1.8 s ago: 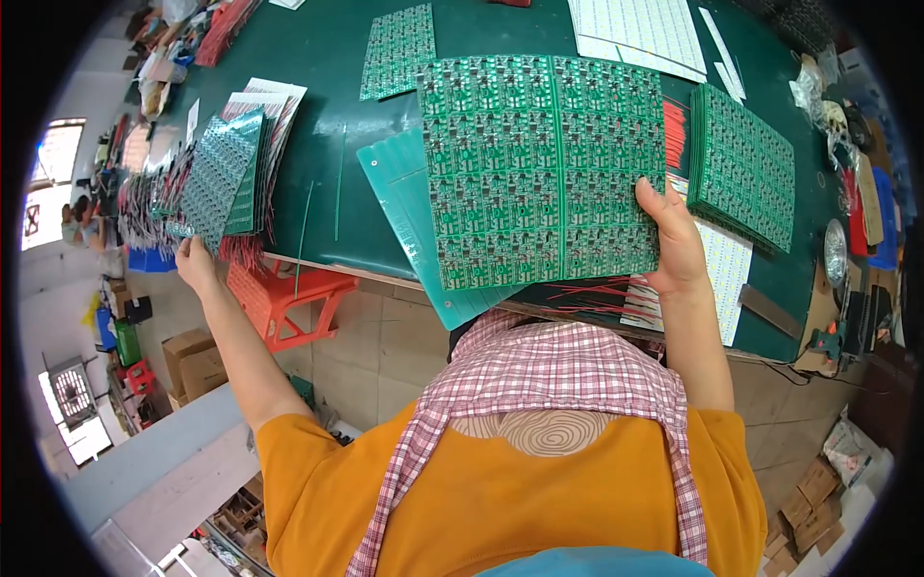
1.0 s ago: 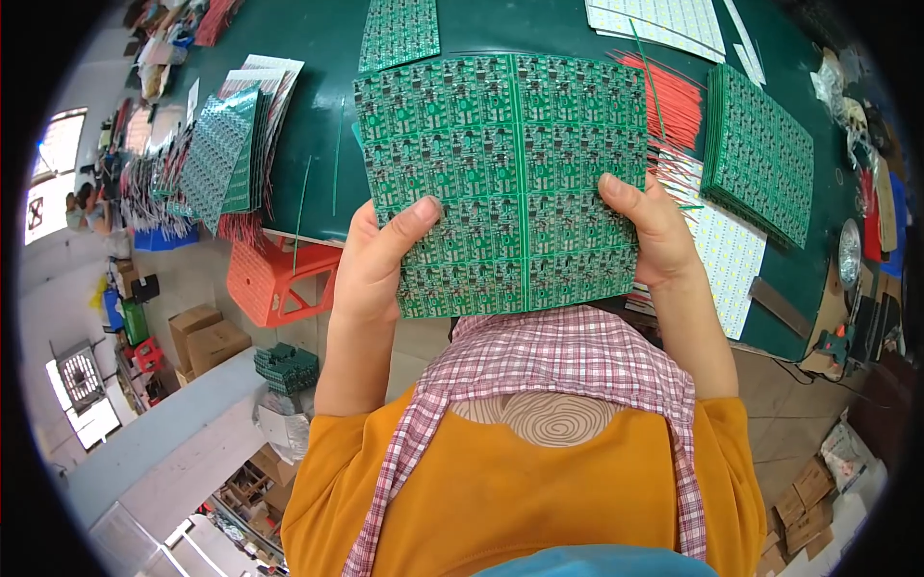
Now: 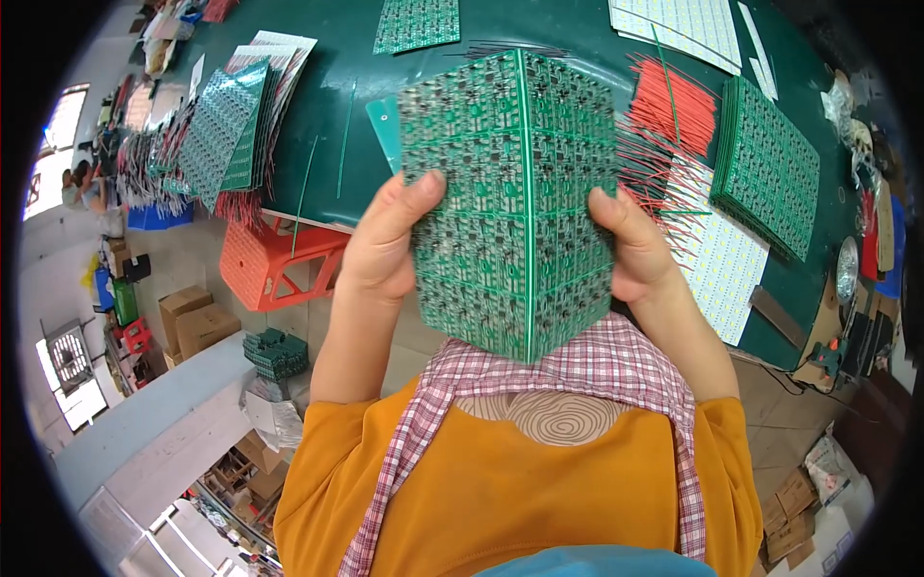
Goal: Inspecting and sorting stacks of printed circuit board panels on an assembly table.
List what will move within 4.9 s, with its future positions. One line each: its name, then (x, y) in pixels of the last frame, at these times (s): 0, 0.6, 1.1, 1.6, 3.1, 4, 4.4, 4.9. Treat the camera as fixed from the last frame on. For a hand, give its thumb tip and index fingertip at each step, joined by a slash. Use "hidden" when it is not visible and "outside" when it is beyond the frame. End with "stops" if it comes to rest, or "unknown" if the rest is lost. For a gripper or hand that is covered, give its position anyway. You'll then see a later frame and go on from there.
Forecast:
green half circuit board panel: (466, 205) (378, 180) (396, 181) (398, 180) (256, 234) (391, 188) (254, 226) (327, 235)
green half circuit board panel: (572, 202) (506, 145) (488, 134) (494, 137) (361, 82) (337, 74) (405, 60) (378, 2)
thin green board edge strip: hidden hidden hidden hidden hidden hidden (307, 168) (330, 205)
left hand: (426, 178)/(456, 152) (345, 157)/(380, 145) (356, 163)/(383, 140) (362, 162)/(385, 143) (261, 198)/(290, 183) (335, 153)/(341, 165) (291, 155)/(304, 164) (307, 202)/(323, 205)
right hand: (596, 188)/(550, 166) (508, 125)/(519, 97) (496, 117)/(514, 97) (500, 118)/(504, 100) (388, 49)/(380, 38) (407, 106)/(406, 63) (429, 42)/(423, 34) outside

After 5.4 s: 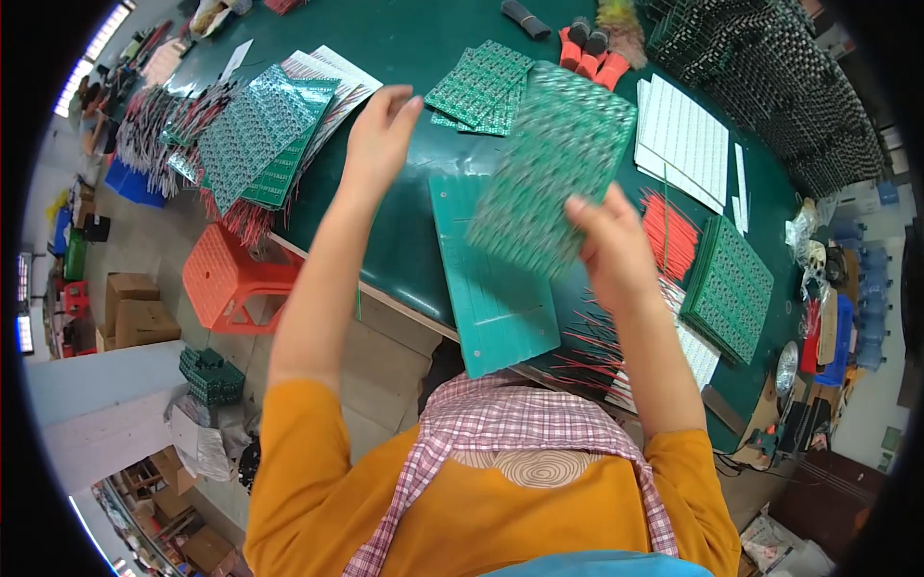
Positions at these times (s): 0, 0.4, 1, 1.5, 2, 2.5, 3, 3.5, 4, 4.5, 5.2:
green half circuit board panel: (552, 170) (578, 98) (559, 184) (514, 305) (580, 248) (521, 238) (538, 241) (525, 232) (522, 130) (487, 75) (487, 75)
green half circuit board panel: (478, 84) (499, 84) (522, 98) stops
thin green board edge strip: (358, 300) (358, 300) (358, 300) (358, 300) (358, 300) (358, 300) (358, 300) (358, 300) (358, 300) (358, 300) (389, 189)
thin green board edge strip: hidden hidden hidden hidden hidden hidden hidden hidden (364, 192) (410, 191) (410, 191)
thin green board edge strip: (329, 234) (329, 234) (329, 234) (329, 234) (329, 234) (329, 234) (329, 234) (329, 234) (329, 234) (346, 200) (376, 177)
left hand: (422, 103)/(417, 100) (457, 88)/(441, 80) (428, 157)/(440, 154) (441, 233)/(448, 214) (445, 274)/(441, 253) (471, 274)/(465, 247) (460, 265)/(441, 230) (473, 240)/(471, 235) (364, 183)/(365, 181) (351, 214)/(332, 197) (364, 221)/(345, 193)
right hand: (575, 199)/(567, 176) (580, 95)/(579, 101) (592, 188)/(576, 168) (593, 284)/(558, 244) (588, 242)/(585, 220) (528, 243)/(545, 217) (549, 237)/(546, 218) (541, 248)/(548, 208) (533, 121)/(529, 115) (593, 142)/(597, 129) (676, 235)/(681, 243)

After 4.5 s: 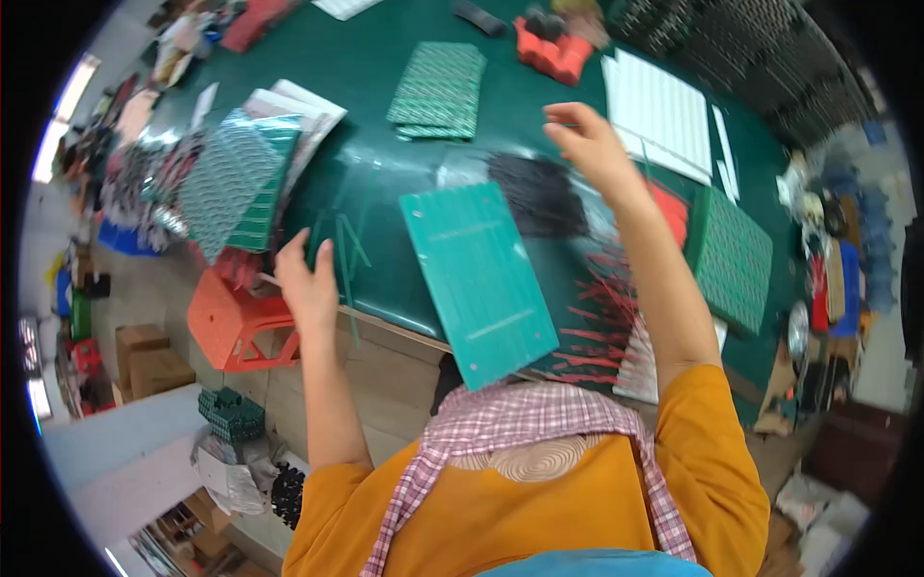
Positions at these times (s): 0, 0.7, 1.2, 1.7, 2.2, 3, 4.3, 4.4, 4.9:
thick stack of green circuit board panels: (732, 260) (732, 260) (732, 260) (732, 260) (732, 260) (736, 257) (771, 270) stops
thin green board edge strip: (346, 277) (346, 218) (344, 200) hidden hidden hidden hidden hidden hidden
thin green board edge strip: (316, 238) (337, 208) (333, 188) hidden hidden hidden hidden hidden hidden
thin green board edge strip: (645, 162) (651, 190) (396, 163) (369, 238) hidden hidden hidden hidden hidden
left hand: (326, 248)/(304, 235) (340, 253)/(316, 229) (340, 224)/(329, 206) (296, 235)/(287, 219) (632, 235)/(626, 217) (722, 252)/(710, 254) (760, 281)/(758, 275) stops
right hand: (553, 129)/(555, 114) (658, 207)/(665, 214) (431, 225)/(435, 235) (741, 274)/(759, 268) (746, 293)/(760, 301) (753, 299)/(759, 301) (759, 319)/(776, 294) (757, 319)/(777, 293) (748, 321)/(780, 291)

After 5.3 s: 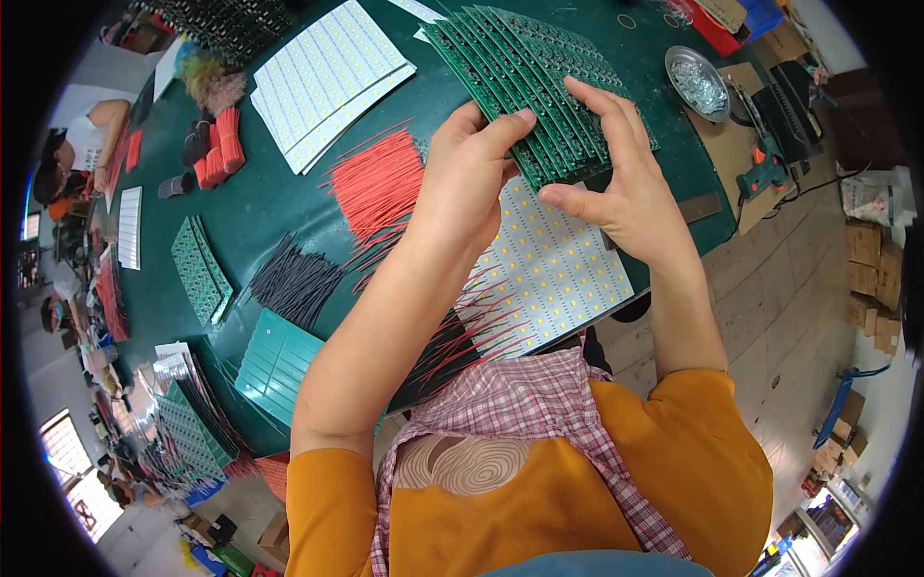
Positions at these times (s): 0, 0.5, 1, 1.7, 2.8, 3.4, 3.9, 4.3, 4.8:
thick stack of green circuit board panels: (531, 94) (511, 84) (490, 100) stops
small stack of green half panels: (214, 288) (214, 288) (214, 288) (214, 279) hidden (221, 273) (216, 258) (208, 259) (217, 276)
left hand: (526, 115)/(529, 105) (510, 110)/(524, 101) (231, 207)/(206, 199) (225, 284)/(188, 294) unknown
right hand: (548, 191)/(575, 89) (546, 182)/(520, 107) (481, 189)/(471, 126) (478, 182)/(477, 129) unknown

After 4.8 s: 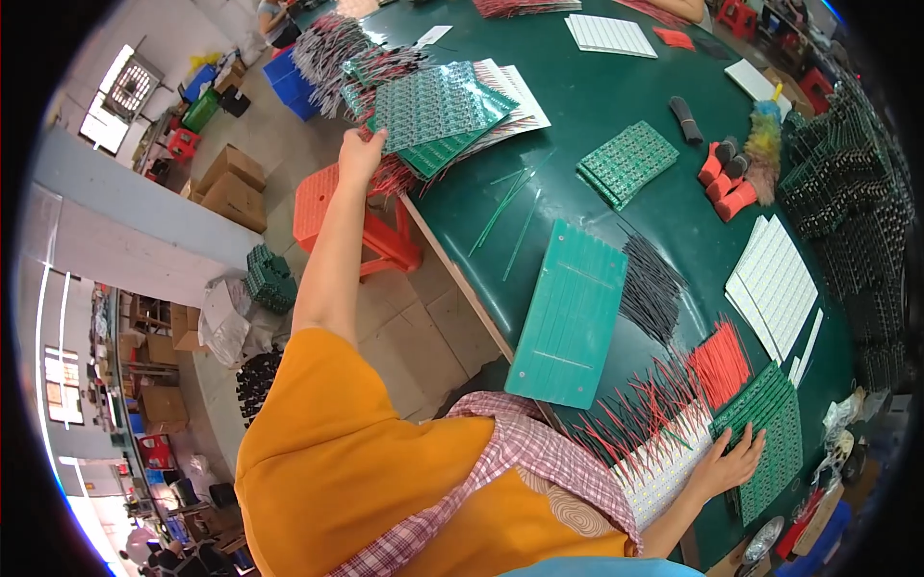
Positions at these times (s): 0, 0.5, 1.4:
left hand: (379, 133)/(367, 134) (374, 119)/(378, 119) (421, 161)/(430, 143)
right hand: (733, 431)/(754, 425) (742, 425)/(761, 414) (686, 324)/(690, 298)

